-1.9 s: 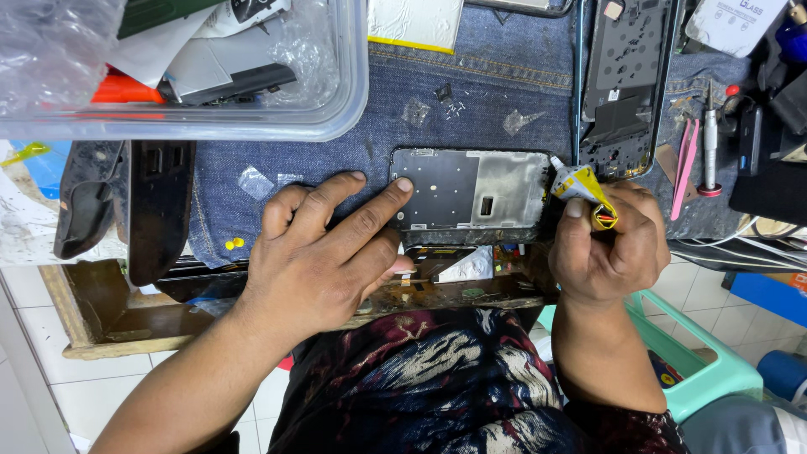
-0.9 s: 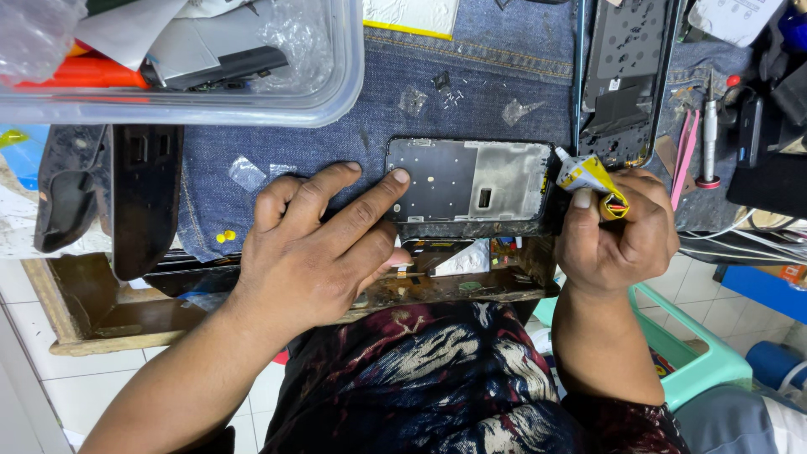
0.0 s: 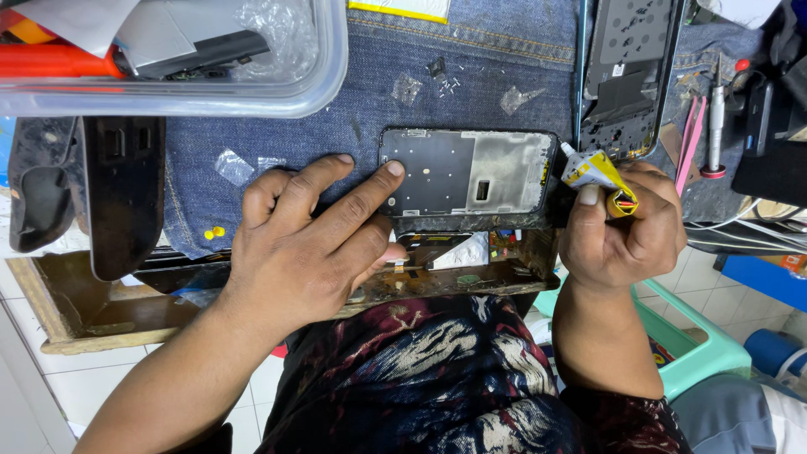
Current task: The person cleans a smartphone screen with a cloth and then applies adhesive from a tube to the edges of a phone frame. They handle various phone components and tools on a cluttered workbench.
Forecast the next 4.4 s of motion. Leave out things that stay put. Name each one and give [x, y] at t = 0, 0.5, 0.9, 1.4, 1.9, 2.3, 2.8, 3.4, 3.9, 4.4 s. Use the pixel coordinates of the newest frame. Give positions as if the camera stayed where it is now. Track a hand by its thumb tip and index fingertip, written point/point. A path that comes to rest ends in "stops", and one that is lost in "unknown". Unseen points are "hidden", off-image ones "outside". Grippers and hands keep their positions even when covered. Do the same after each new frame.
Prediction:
yellow and white glue tube: [599, 175] [596, 180] [594, 182] [591, 186] [587, 190] [586, 195] [585, 204] [584, 213] [583, 221] [582, 228]
left hand: [408, 261]/[372, 237] [405, 257]/[374, 232] [406, 256]/[369, 233] [404, 249]/[366, 228] [407, 244]/[367, 222] [407, 244]/[365, 224] [412, 246]/[367, 226] [412, 249]/[363, 228] stops
right hand: [593, 185]/[616, 184] [591, 189]/[613, 188] [589, 190]/[608, 188] [586, 193]/[605, 195] [584, 194]/[605, 197] [583, 202]/[605, 196] [581, 212]/[604, 202] [581, 225]/[605, 209] [580, 235]/[603, 216] [579, 237]/[600, 222]

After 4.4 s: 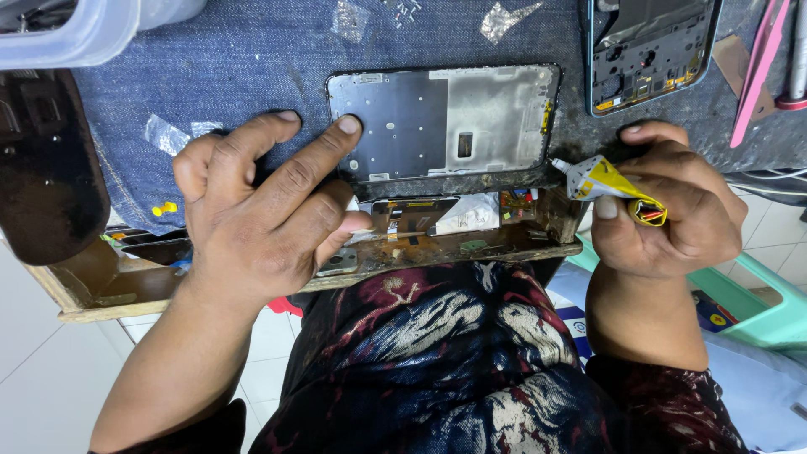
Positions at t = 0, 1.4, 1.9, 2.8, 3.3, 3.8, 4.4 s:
yellow and white glue tube: [610, 185] [474, 191] [426, 146] [425, 151] [426, 157] [425, 161] [432, 165]
left hand: [387, 223]/[328, 201] [359, 247]/[327, 221] stops
right hand: [605, 197]/[635, 176] [462, 192]/[485, 161] [430, 154]/[454, 145] [433, 160]/[450, 150] [435, 166]/[455, 155] [431, 167]/[451, 156] [435, 171]/[459, 160]

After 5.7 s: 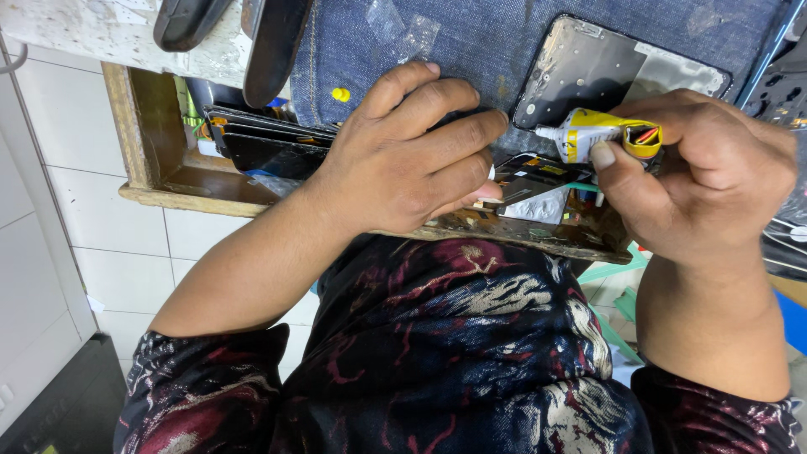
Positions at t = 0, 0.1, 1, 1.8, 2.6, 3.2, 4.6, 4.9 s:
yellow and white glue tube: [600, 136] [601, 137] [606, 142] [616, 140] [629, 146] [639, 149] [657, 157] [662, 157]

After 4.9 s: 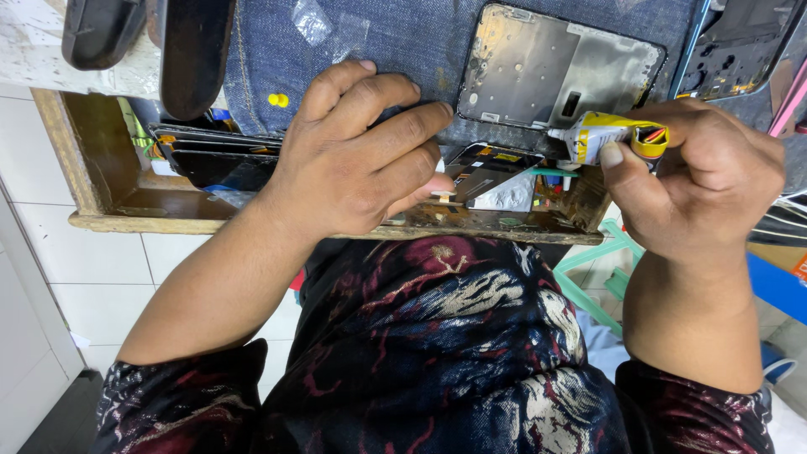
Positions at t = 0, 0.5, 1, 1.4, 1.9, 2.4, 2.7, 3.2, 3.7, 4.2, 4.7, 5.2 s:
yellow and white glue tube: [610, 136] [619, 137] [628, 137] [634, 139] [638, 141] [647, 143] [647, 143] [648, 145] [655, 147] [665, 147] [673, 149] [677, 152]
right hand: [619, 143]/[642, 138] [628, 146]/[649, 138] [636, 145]/[656, 140] [642, 149]/[660, 143] [646, 152]/[664, 146] [653, 150]/[672, 155] [653, 153]/[672, 151] [653, 151]/[677, 160] [662, 154]/[678, 157] [671, 156]/[691, 164] [680, 159]/[698, 169] [686, 160]/[703, 173]

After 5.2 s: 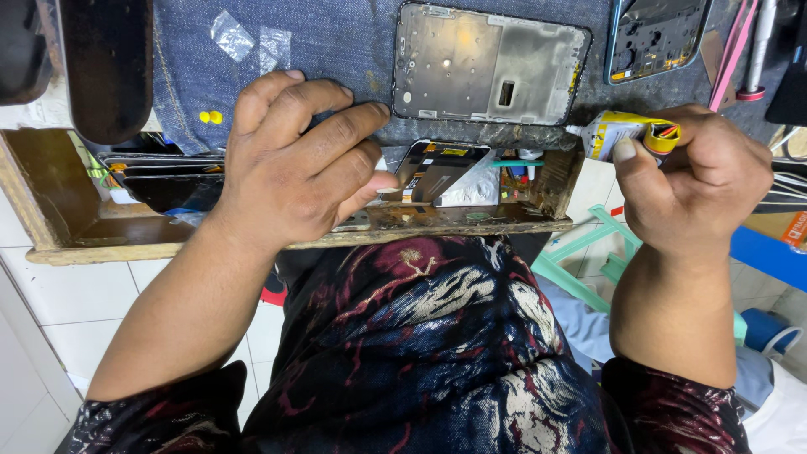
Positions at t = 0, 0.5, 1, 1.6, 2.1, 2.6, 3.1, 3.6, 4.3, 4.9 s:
yellow and white glue tube: [623, 134] [629, 132] [658, 162] [708, 212] [705, 217] [700, 216] [697, 214] [695, 213] [670, 226] [611, 201]
small white glue cap with pin: hidden hidden [342, 129] [681, 250] [655, 236] [655, 233] [657, 234] [649, 232] [631, 226] [569, 231]
left hand: [394, 180]/[357, 160] [396, 180]/[361, 156] [376, 147]/[357, 106] [645, 244]/[680, 225] [632, 236]/[655, 222] [631, 233]/[655, 217] [632, 237]/[654, 221] [624, 232]/[645, 217] [604, 220]/[618, 202] [561, 238]/[555, 205]

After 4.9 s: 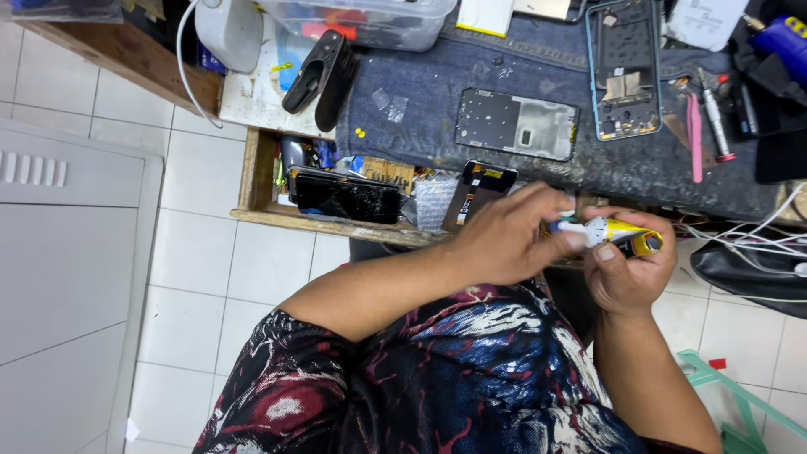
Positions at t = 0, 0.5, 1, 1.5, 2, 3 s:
yellow and white glue tube: [619, 233] [579, 245] [539, 236] [392, 85] [401, 84] [401, 84]
small white glue cap with pin: [571, 227] [539, 245] hidden hidden hidden [375, 108]
left hand: [570, 240]/[565, 219] [532, 242]/[525, 237] [508, 258]/[518, 248] [415, 122]/[386, 86] [418, 113]/[371, 96] [440, 162]/[436, 135]
right hand: [603, 250]/[624, 224] [568, 260]/[578, 230] [544, 239]/[535, 219] [488, 98]/[484, 77] [452, 133]/[482, 107] [480, 138]/[453, 118]

